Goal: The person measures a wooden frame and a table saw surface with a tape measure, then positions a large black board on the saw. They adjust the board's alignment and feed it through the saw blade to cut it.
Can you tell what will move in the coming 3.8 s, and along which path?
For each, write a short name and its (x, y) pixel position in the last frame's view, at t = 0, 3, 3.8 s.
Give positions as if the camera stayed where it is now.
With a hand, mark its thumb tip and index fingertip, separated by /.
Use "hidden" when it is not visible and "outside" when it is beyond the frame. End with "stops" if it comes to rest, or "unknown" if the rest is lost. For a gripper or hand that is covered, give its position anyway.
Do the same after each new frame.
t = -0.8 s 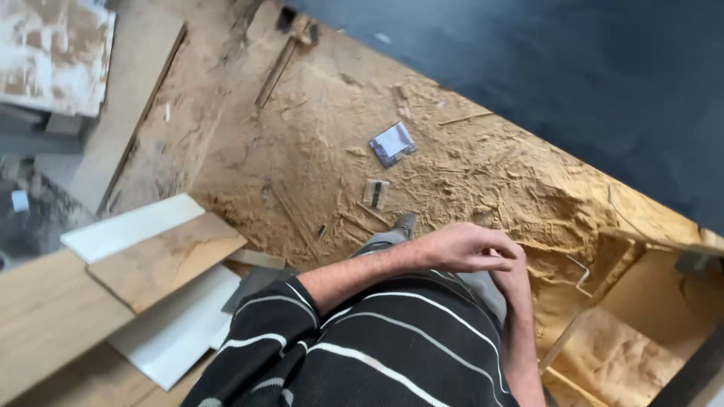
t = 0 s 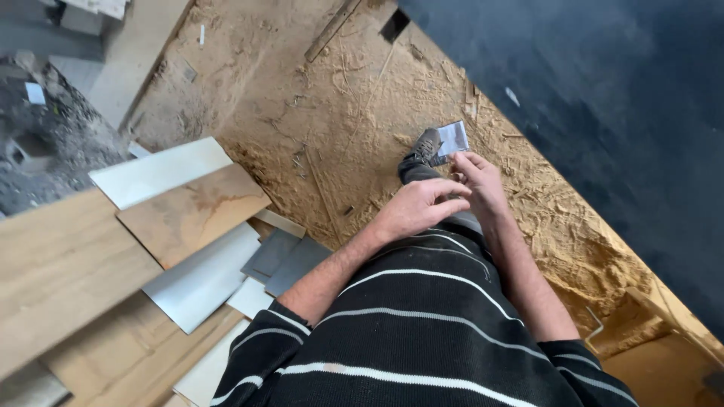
large black board: (611, 124) outside outside
right hand: (460, 153)/(451, 155) (564, 111)/(531, 107) (454, 223)/(441, 215)

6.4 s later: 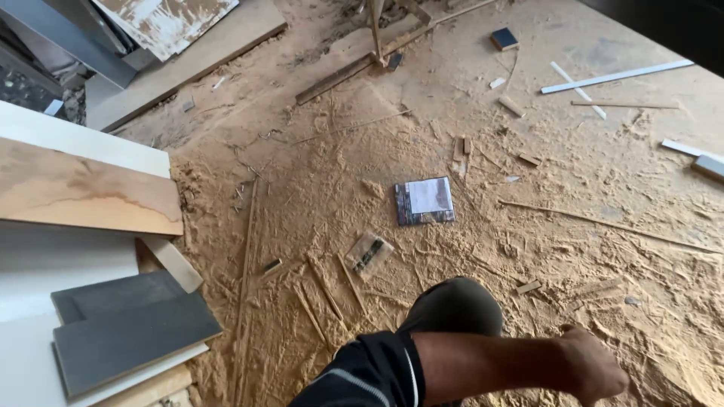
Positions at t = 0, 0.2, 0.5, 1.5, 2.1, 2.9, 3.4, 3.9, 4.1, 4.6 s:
left hand: outside/(616, 401) outside outside outside/(636, 389) outside/(627, 383) outside outside outside outside outside

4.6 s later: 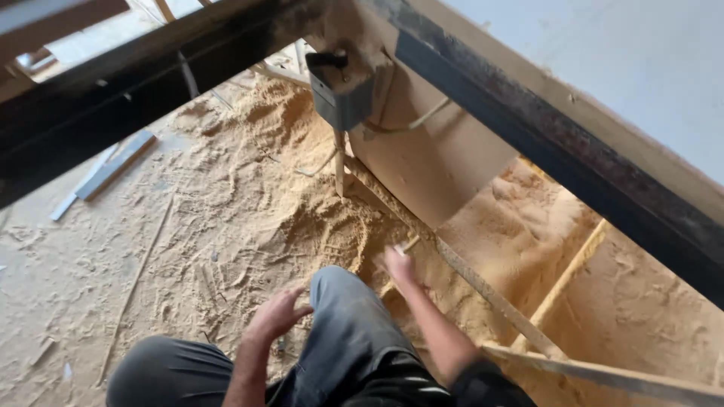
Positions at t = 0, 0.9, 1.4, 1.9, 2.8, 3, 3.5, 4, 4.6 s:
bent metal crank handle: (404, 248) (388, 239) (391, 244) (415, 237) hidden hidden hidden hidden hidden
left hand: (312, 310)/(300, 288) (292, 314)/(283, 296) (290, 328)/(276, 299) (313, 396)/(292, 362) unknown
right hand: (386, 252)/(381, 263) (363, 243)/(357, 255) (371, 238)/(365, 248) (381, 243)/(381, 255) outside outside unknown

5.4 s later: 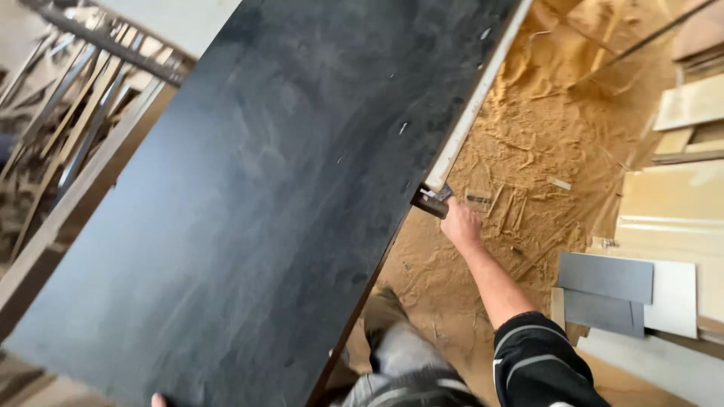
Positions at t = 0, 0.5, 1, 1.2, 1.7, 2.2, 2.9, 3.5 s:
large black board: (279, 135) (259, 197) (280, 202) (282, 205) (282, 200) (290, 221) (292, 207) (331, 169)
white sliding saw table with metal fence: (475, 102) (467, 120) (453, 158) (442, 179) (427, 205) (402, 259) (396, 262) (408, 222)
right hand: (447, 215)/(452, 207) (449, 219)/(450, 213) (425, 267)/(429, 260) (408, 297)/(417, 287) (374, 381)/(372, 367) outside outside (378, 371)/(380, 385)

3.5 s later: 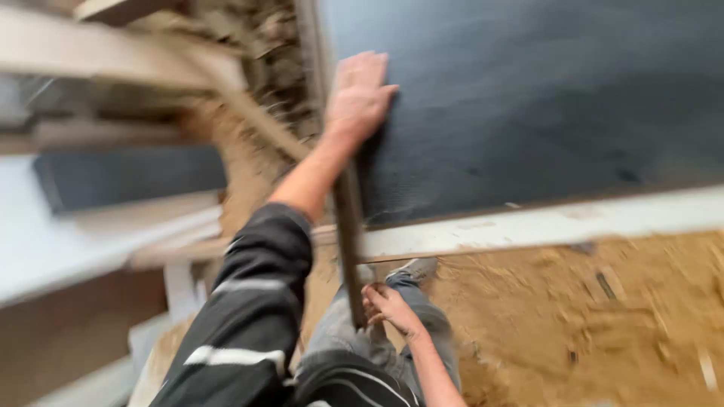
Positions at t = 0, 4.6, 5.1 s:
large black board: (543, 96) outside outside
right hand: (372, 288)/(362, 295) (589, 254)/(565, 244) (613, 271)/(583, 258)

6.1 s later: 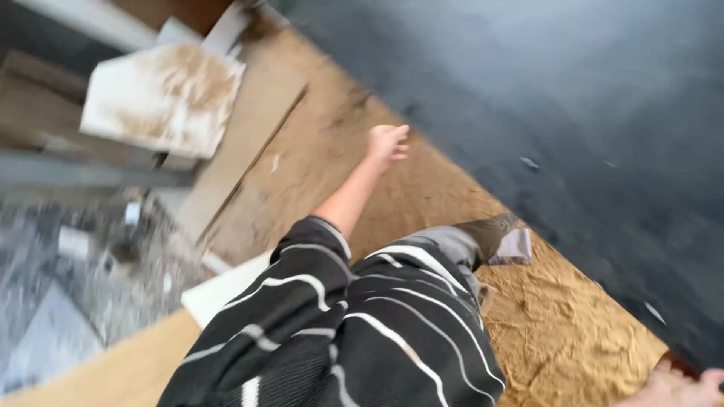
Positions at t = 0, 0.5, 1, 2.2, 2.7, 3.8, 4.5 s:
large black board: (566, 113) (556, 83) (454, 1) outside (422, 5) stops
left hand: (404, 128)/(401, 131) (342, 108)/(344, 114) (294, 3)/(298, 17) outside outside outside outside
right hand: (712, 366)/(704, 346) (589, 250)/(578, 247) (443, 141)/(443, 141) (310, 56)/(311, 52) (289, 41)/(288, 40) (335, 81)/(330, 78) (327, 79)/(321, 73)

